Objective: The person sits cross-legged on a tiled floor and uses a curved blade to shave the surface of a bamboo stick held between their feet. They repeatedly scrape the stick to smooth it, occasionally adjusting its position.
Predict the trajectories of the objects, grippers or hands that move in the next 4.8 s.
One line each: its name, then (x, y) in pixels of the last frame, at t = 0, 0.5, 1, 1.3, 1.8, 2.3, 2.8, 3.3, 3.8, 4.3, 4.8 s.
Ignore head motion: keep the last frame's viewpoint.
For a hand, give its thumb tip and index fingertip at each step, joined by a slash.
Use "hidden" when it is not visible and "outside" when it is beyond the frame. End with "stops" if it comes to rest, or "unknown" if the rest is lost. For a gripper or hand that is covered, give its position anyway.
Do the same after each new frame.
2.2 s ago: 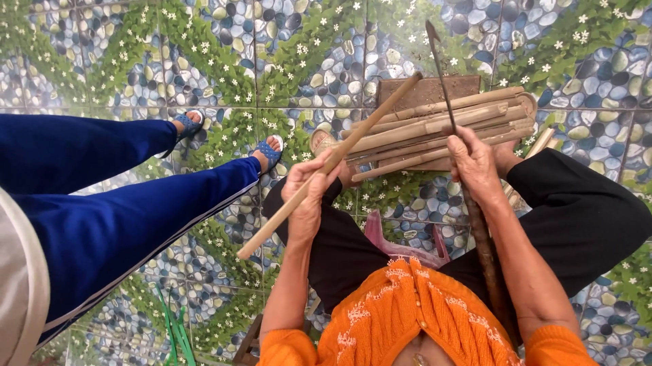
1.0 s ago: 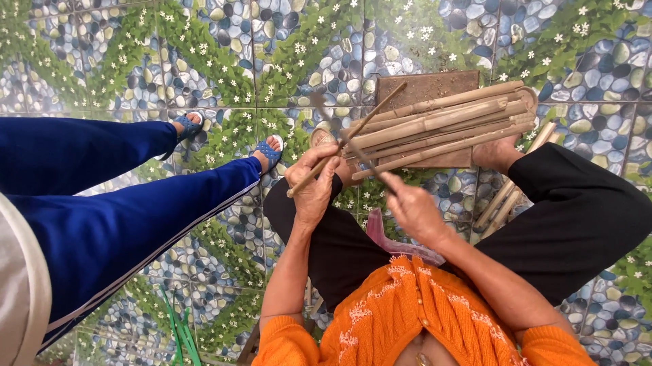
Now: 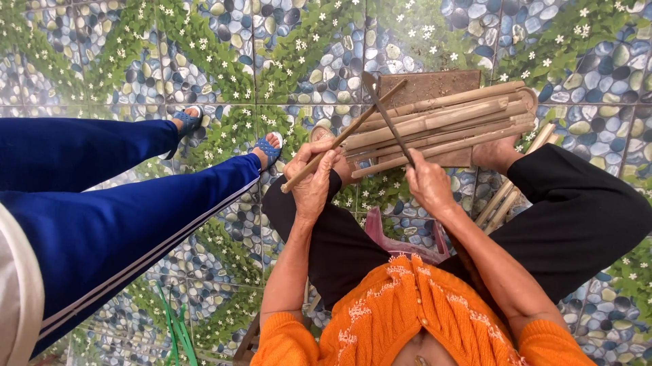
split bamboo stick: (344, 135) (342, 135) (339, 135) (323, 152) (340, 141) (352, 141) (341, 138) (351, 140) (334, 151) (344, 142) (323, 152)
long-handled curved knife: (414, 166) (406, 166) (393, 179) (439, 150) (409, 166) (425, 162) (418, 170) (413, 170) (439, 148) (389, 189) (463, 147)
left hand: (336, 147)/(333, 146) (330, 147)/(329, 146) (337, 145)/(339, 138) (305, 165)/(312, 163) (321, 157)/(328, 156) (325, 152)/(341, 154) (300, 151)/(317, 139) (320, 157)/(329, 147) (293, 169)/(299, 157) (309, 155)/(317, 149) (300, 160)/(304, 158)
right hand: (405, 171)/(404, 156) (400, 174)/(397, 156) (390, 182)/(385, 164) (430, 150)/(432, 132) (403, 176)/(397, 149) (414, 171)/(412, 145) (413, 179)/(409, 151) (397, 175)/(401, 151) (421, 150)/(427, 134) (374, 192)/(372, 169) (456, 136)/(449, 129)

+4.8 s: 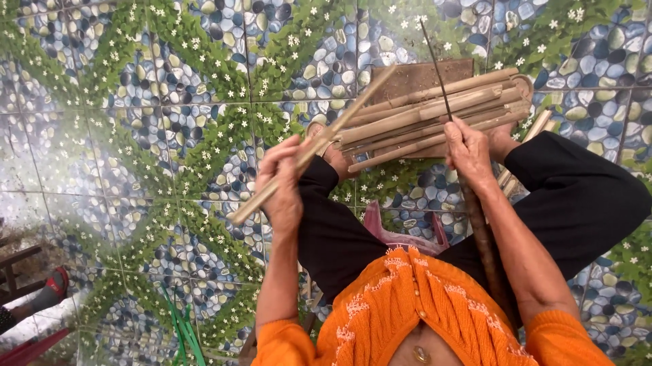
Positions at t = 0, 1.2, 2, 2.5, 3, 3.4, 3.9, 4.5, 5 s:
split bamboo stick: (314, 145) (331, 151) (325, 143) (318, 158) (335, 141) (333, 139) (355, 131) (324, 146) (346, 129)
long-handled curved knife: (456, 136) (449, 139) (457, 134) (451, 136) (404, 163) (459, 137) (415, 158) (458, 135) (389, 175)
left hand: (291, 154)/(295, 153) (293, 162)/(307, 159) (298, 159)/(304, 154) (292, 174)/(298, 169) (301, 152)/(308, 148) (322, 149)/(324, 143) (343, 142)/(345, 134) (295, 166)/(300, 161) (331, 142)/(338, 139)
right hand: (449, 125)/(443, 119) (441, 135)/(440, 126) (451, 130)/(447, 123) (438, 133)/(437, 120) (397, 169)/(393, 148) (453, 132)/(451, 125) (410, 156)/(406, 145) (450, 132)/(451, 123) (382, 176)/(378, 158)

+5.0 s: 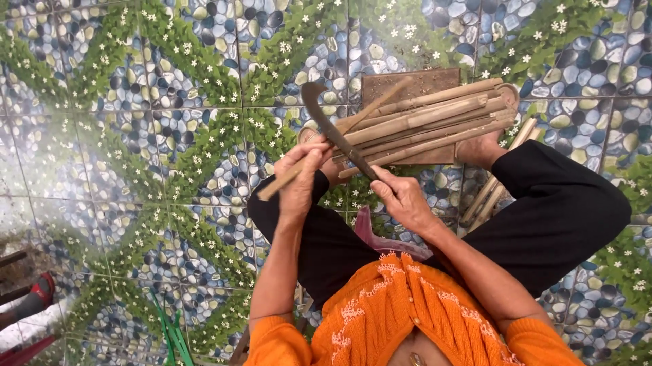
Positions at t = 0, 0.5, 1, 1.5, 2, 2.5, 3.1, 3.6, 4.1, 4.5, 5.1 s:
split bamboo stick: (335, 137) (323, 140) (311, 150) (334, 138) (311, 157) (338, 142) (336, 144) (337, 142) (342, 143) (339, 143) (333, 139)
long-handled curved knife: (378, 182) (429, 149) (432, 144) (368, 183) (451, 139) (399, 165) (383, 178) (373, 193) (380, 184) (397, 166) (388, 169)
left hand: (321, 150)/(327, 146) (293, 163)/(295, 147) (274, 177)/(274, 159) (314, 157)/(314, 141) (284, 179)/(290, 168) (330, 156)/(325, 137) (331, 156)/(328, 151) (329, 158)/(325, 153) (335, 159)/(331, 152) (336, 158)/(331, 152) (323, 150)/(320, 147)
right hand: (371, 183)/(367, 165) (422, 151)/(419, 134) (422, 140)/(422, 128) (360, 187)/(356, 168) (446, 132)/(441, 122) (393, 165)/(388, 153) (385, 182)/(377, 172) (371, 193)/(363, 180) (375, 195)/(365, 183) (398, 166)/(391, 158) (386, 173)/(380, 164)

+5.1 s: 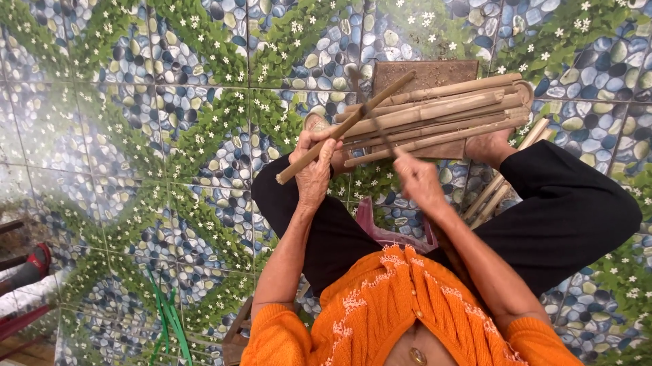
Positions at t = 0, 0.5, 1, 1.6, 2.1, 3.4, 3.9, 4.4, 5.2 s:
split bamboo stick: (346, 126) (349, 129) (348, 131) (363, 121) (366, 116) (354, 133) stops
long-handled curved knife: (398, 162) (410, 156) (403, 160) (398, 167) (402, 163) (389, 186) (389, 181) (386, 190) (392, 184)
left hand: (336, 136)/(332, 133) (342, 145)/(338, 140) (339, 144)/(336, 140) (349, 145)/(345, 141) (355, 138)/(352, 134) (346, 148)/(341, 149) (345, 148)/(342, 150) (345, 153)/(341, 155) (348, 154)/(344, 154)
right hand: (396, 166)/(390, 156) (411, 153)/(402, 146) (403, 160)/(395, 156) (396, 169)/(390, 157) (401, 163)/(396, 152) (393, 177)/(384, 165) (389, 185)/(380, 172) (390, 182)/(380, 172) (393, 192)/(384, 178)

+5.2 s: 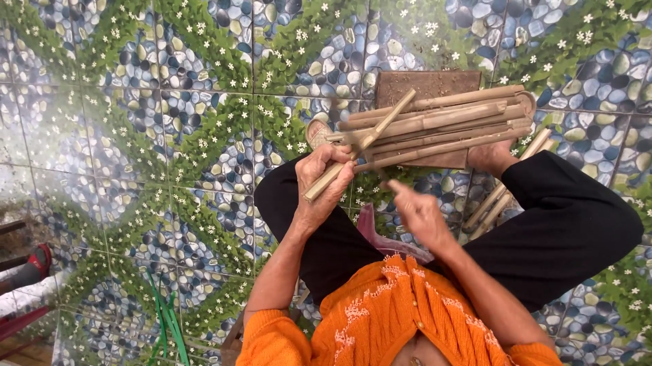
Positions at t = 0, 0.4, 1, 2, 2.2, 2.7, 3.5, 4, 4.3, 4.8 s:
split bamboo stick: (361, 145) (361, 146) (356, 143) (355, 143) (353, 143) (348, 137) (346, 139) (346, 142) (349, 142) (353, 144)
long-handled curved knife: (395, 191) (402, 182) (397, 179) (410, 165) (407, 168) (413, 162) (387, 182) (388, 182) (398, 174) (418, 163)
left hand: (352, 162)/(349, 162) (354, 161)/(350, 161) (344, 158)/(341, 157) (344, 161)/(339, 158) (342, 158)/(338, 155) (340, 153)/(335, 146) (335, 147)/(333, 147) (332, 149)/(331, 154) (336, 152)/(335, 154) (351, 148)/(349, 141)
right hand: (396, 199)/(387, 185) (404, 186)/(396, 177) (398, 184)/(389, 176) (410, 165)/(403, 162) (404, 168)/(396, 166) (410, 162)/(400, 168) (387, 184)/(379, 176) (386, 181)/(380, 179) (397, 174)/(385, 178) (417, 157)/(410, 179)

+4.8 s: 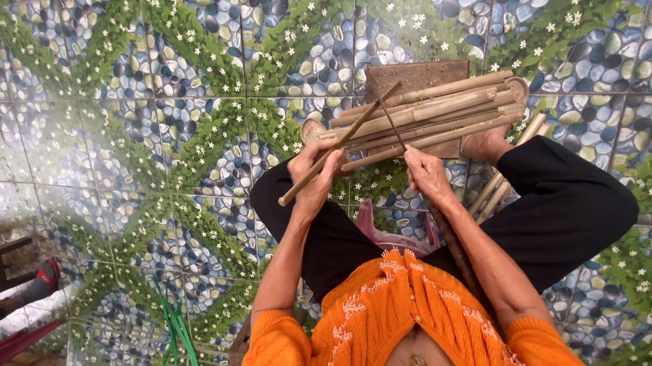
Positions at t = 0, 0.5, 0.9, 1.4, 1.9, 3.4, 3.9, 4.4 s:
split bamboo stick: (340, 142) (323, 148) (319, 160) (312, 166) (311, 163) (334, 151) (336, 156) (322, 169)
long-handled curved knife: (410, 158) (393, 167) (402, 159) (429, 147) (444, 144) (382, 187) (419, 167) (443, 162)
left hand: (338, 147)/(336, 140) (338, 143)/(341, 139) (328, 160)/(334, 159) (312, 169)/(322, 168) (289, 166)/(303, 170) (318, 150)/(326, 142) (307, 165)/(316, 156) (301, 173)/(311, 164)
right hand: (408, 152)/(402, 174) (388, 166)/(381, 156) (398, 160)/(389, 148) (423, 145)/(419, 134) (412, 154)/(410, 140) (378, 194)/(377, 178) (415, 168)/(416, 152) (438, 160)/(436, 147)

